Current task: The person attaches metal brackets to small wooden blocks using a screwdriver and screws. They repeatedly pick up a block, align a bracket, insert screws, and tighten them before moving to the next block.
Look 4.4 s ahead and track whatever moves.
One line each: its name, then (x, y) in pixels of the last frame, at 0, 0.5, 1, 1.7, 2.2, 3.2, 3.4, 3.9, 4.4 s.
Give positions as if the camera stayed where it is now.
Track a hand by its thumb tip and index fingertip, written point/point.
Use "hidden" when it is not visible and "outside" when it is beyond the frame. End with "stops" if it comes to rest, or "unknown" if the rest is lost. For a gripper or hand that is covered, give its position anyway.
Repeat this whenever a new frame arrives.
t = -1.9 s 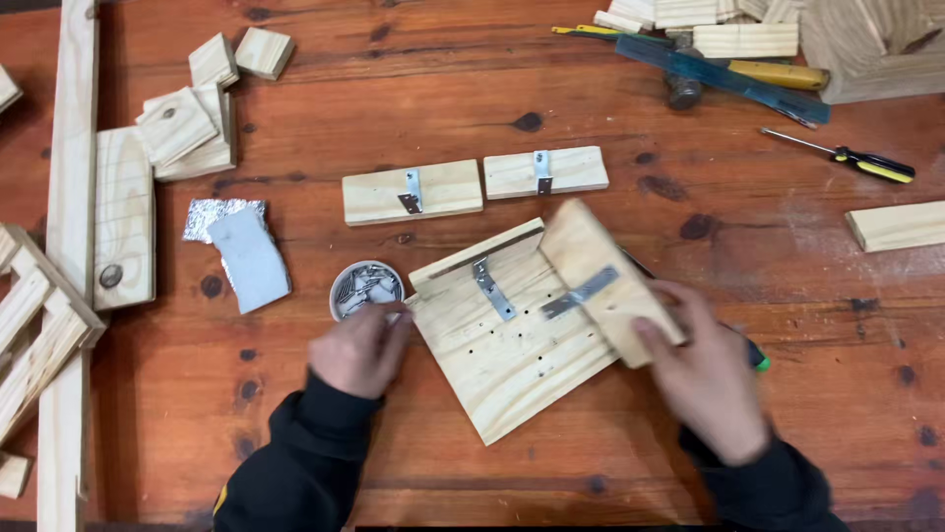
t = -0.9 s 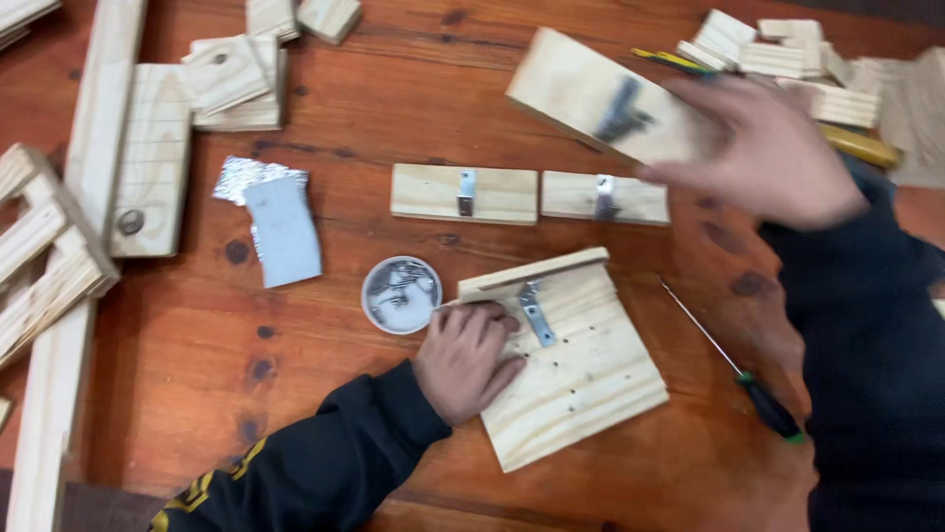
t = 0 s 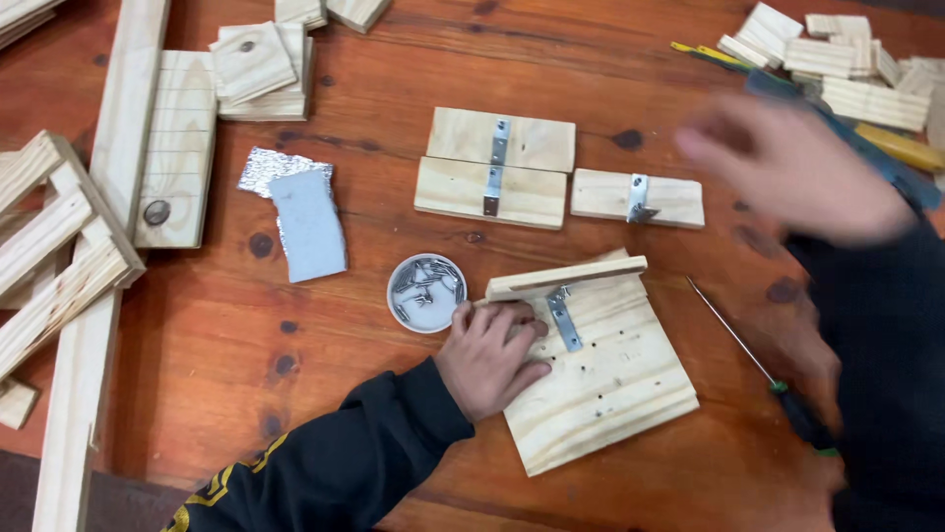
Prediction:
green and black screwdriver: (775, 384) (836, 381) (699, 380) (683, 333) (663, 346) (635, 324) (629, 317) (625, 322) (621, 343)
left hand: (551, 366)/(537, 334) (562, 331)/(556, 309) (561, 321)/(552, 313) (562, 317)/(562, 312) (560, 315)/(560, 311) (555, 317)/(556, 312) (555, 317)/(552, 315) (559, 318)/(557, 310) (557, 315)/(558, 309)
right hand: (679, 141)/(693, 153) (860, 409)/(898, 391) (656, 325)/(707, 283) (658, 301)/(719, 258) (651, 317)/(716, 272) (579, 313)/(701, 272) (684, 317)/(617, 332) (658, 298)/(603, 278) (619, 284)/(603, 251)

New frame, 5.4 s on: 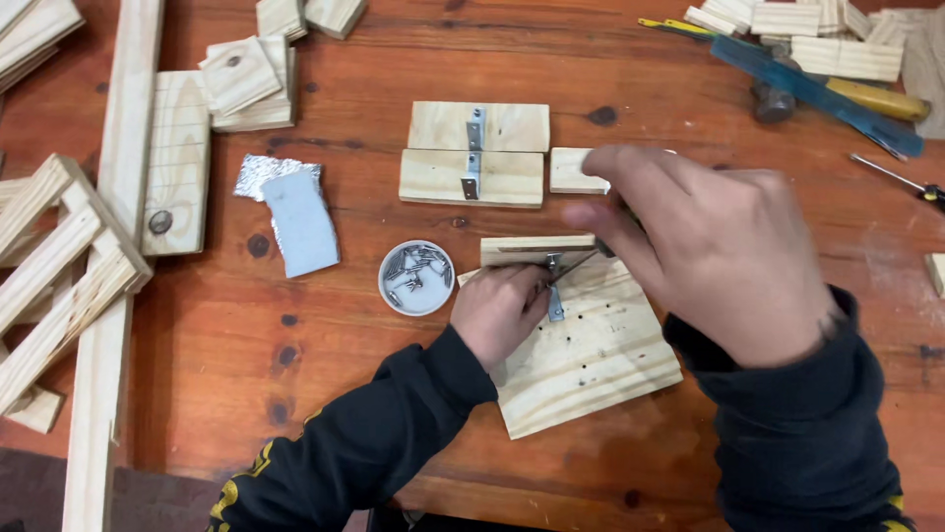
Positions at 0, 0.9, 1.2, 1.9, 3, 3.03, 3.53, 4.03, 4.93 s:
green and black screwdriver: (605, 245) (726, 268) (719, 276) (744, 270) (740, 281) (741, 280) (850, 310) (819, 328) (759, 363)
square wooden board with holes: (573, 340) (617, 362) (620, 365) (623, 364) (620, 361) (619, 361) (619, 357) (616, 359) (637, 370)
wooden block with dark stripe: (546, 250) (620, 264) (613, 260) (615, 261) (615, 262) (615, 262) (630, 266) (629, 273) (604, 337)
metal L-bracket: (554, 293) (607, 308) (608, 313) (613, 308) (611, 307) (611, 307) (607, 299) (603, 306) (601, 350)
left hand: (544, 289)/(545, 282) (601, 308)/(610, 299) (606, 309)/(595, 310) (616, 308)/(613, 302) (614, 309)/(619, 298) (615, 309)/(619, 298) (603, 304)/(589, 302) (449, 277)/(432, 256) (587, 324)/(593, 305)
right hand: (565, 216)/(600, 169) (702, 271)/(708, 231) (681, 305)/(687, 214) (765, 291)/(741, 231) (707, 295)/(769, 233) (707, 294)/(770, 240) (869, 270)/(907, 275) unknown

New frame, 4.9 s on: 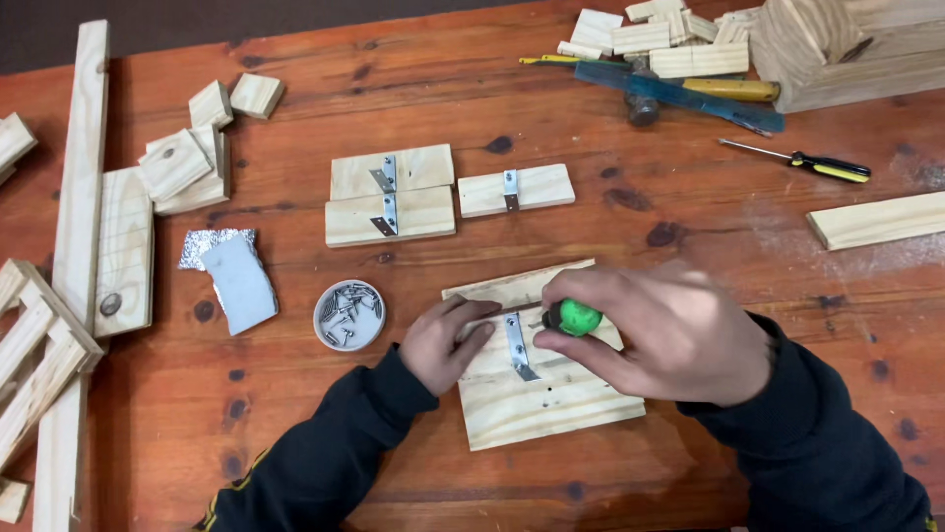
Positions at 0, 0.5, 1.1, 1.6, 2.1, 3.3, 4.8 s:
green and black screwdriver: (555, 318) (535, 312) (526, 317) (553, 336) (534, 342) (541, 302) (510, 293)
left hand: (491, 326)/(499, 309) (507, 328)/(511, 309) (506, 323)/(510, 316) (502, 326)/(508, 317) (503, 329)/(508, 320) (505, 329)/(511, 320) (511, 325)/(514, 318)
right hand: (539, 340)/(555, 292) (523, 340)/(539, 285) (521, 345)/(534, 288) (545, 357)/(654, 356) (575, 363)/(543, 340) (587, 312)/(559, 303) (536, 304)/(494, 275)

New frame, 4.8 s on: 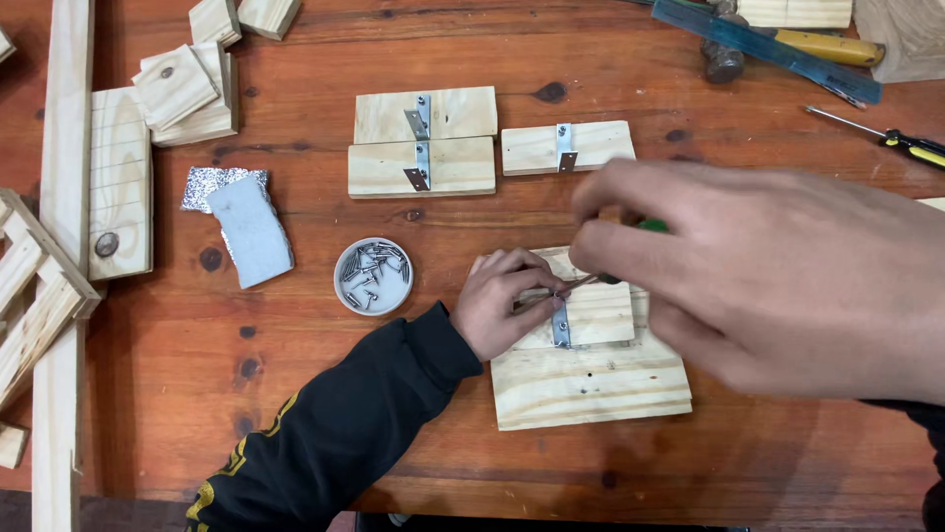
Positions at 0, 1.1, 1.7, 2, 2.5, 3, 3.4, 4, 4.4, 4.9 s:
green and black screwdriver: (608, 275) (678, 279) (627, 307) (671, 277) (631, 277) (607, 238) (609, 239) (613, 240) (615, 241) (605, 246)
wooden block with dark stripe: (570, 316) (566, 313) (566, 313) (548, 287) (553, 295) stops
metal L-bracket: (561, 324) (560, 318) (568, 314) (549, 291) (575, 292) stops
left hand: (562, 300)/(565, 292) (549, 293)/(542, 282) (514, 365)/(513, 288) (552, 356)/(518, 287) (563, 299)/(565, 278) (551, 294)/(560, 283) (551, 298)/(558, 284) stops
right hand: (642, 292)/(589, 250) (673, 310)/(683, 262) (627, 348)/(629, 273) (674, 321)/(692, 246) (610, 308)/(640, 232) (594, 273)/(617, 196) (660, 262)/(622, 276) (637, 276)/(622, 277) (582, 280)/(696, 228) (569, 291)/(686, 228)

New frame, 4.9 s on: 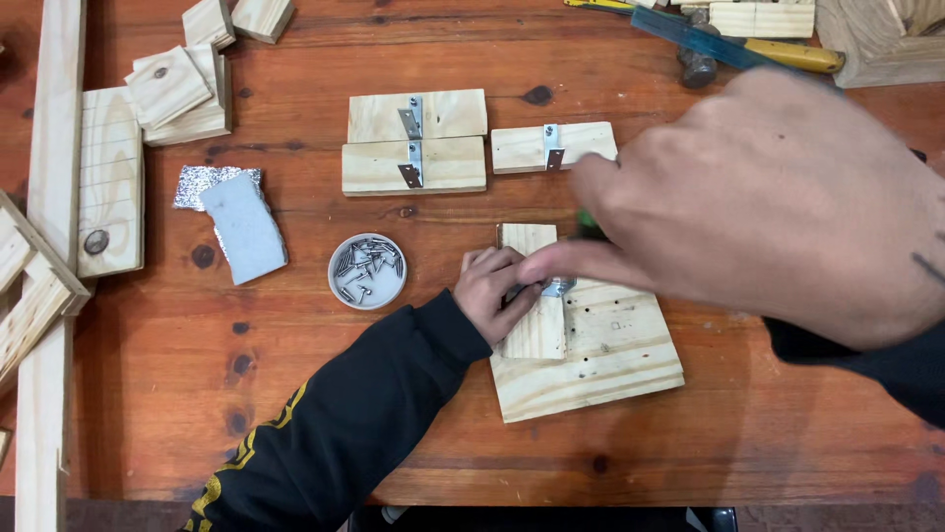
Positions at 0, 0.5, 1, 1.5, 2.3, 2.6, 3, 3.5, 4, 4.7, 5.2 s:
green and black screwdriver: (585, 229) (565, 239) (563, 247) (563, 237) (566, 261) (564, 257) (564, 257) (574, 219) (802, 275) (712, 313) (712, 313)
metal L-bracket: (555, 287) (546, 286) (550, 286) (555, 286) (556, 283) (556, 284) (555, 286) (557, 283) (546, 283) (548, 281) (379, 245)
round dish of screws: (366, 270) (366, 270) (366, 270) (366, 270) (366, 270) (366, 270) (366, 270) (366, 270) (366, 270) (384, 267) (392, 326)
left hand: (536, 287)/(537, 279) (531, 290)/(539, 281) (537, 286)/(537, 279) (537, 291)/(534, 280) (539, 283)/(545, 277) (538, 284)/(546, 277) (542, 286)/(541, 279) (542, 286)/(539, 281) (515, 284)/(494, 278) (421, 293)/(362, 227) (423, 365)/(358, 294)
right hand: (553, 272)/(657, 210) (570, 294)/(582, 224) (564, 300)/(586, 231) (564, 268)/(569, 209) (599, 247)/(572, 243) (605, 268)/(563, 249) (598, 266)/(577, 249) (572, 274)/(569, 265) (806, 298)/(858, 306) (581, 282)/(608, 254) (410, 236)/(405, 231)

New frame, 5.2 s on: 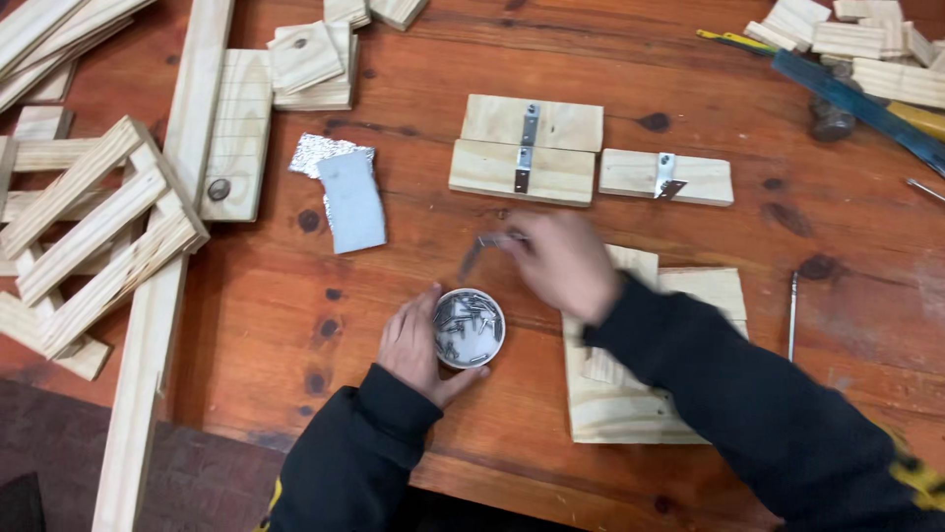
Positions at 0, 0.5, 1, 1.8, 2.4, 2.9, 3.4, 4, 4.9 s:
green and black screwdriver: (793, 328) (793, 328) (793, 328) (793, 328) (793, 328) (793, 328) (780, 392) (916, 367) (745, 297)
square wooden board with holes: (657, 355) (657, 355) (657, 355) (680, 348) stops
wooden block with dark stripe: (626, 296) (626, 296) (621, 304) (680, 117) (695, 118) stops
metal L-bracket: (477, 248) (451, 222) stops
short wooden block with metal bracket: (666, 177) (666, 177) (666, 177) (666, 177) (699, 199) (687, 315) (634, 322) (671, 325) (666, 323)
left hand: (487, 371)/(439, 289) (481, 363)/(437, 296) (599, 404)/(578, 373) (665, 394)/(651, 345) (645, 391)/(626, 318) (632, 376)/(610, 293) (626, 386)/(600, 312) (657, 352)/(675, 341) (646, 360)/(667, 318)
right hand: (508, 245)/(503, 239) (497, 238)/(505, 229) (591, 339)/(641, 297) (682, 148)/(670, 97) (724, 236)/(742, 186) (664, 363)/(710, 357) (744, 404)/(802, 398) (920, 372)/outside (764, 304)/(839, 245)

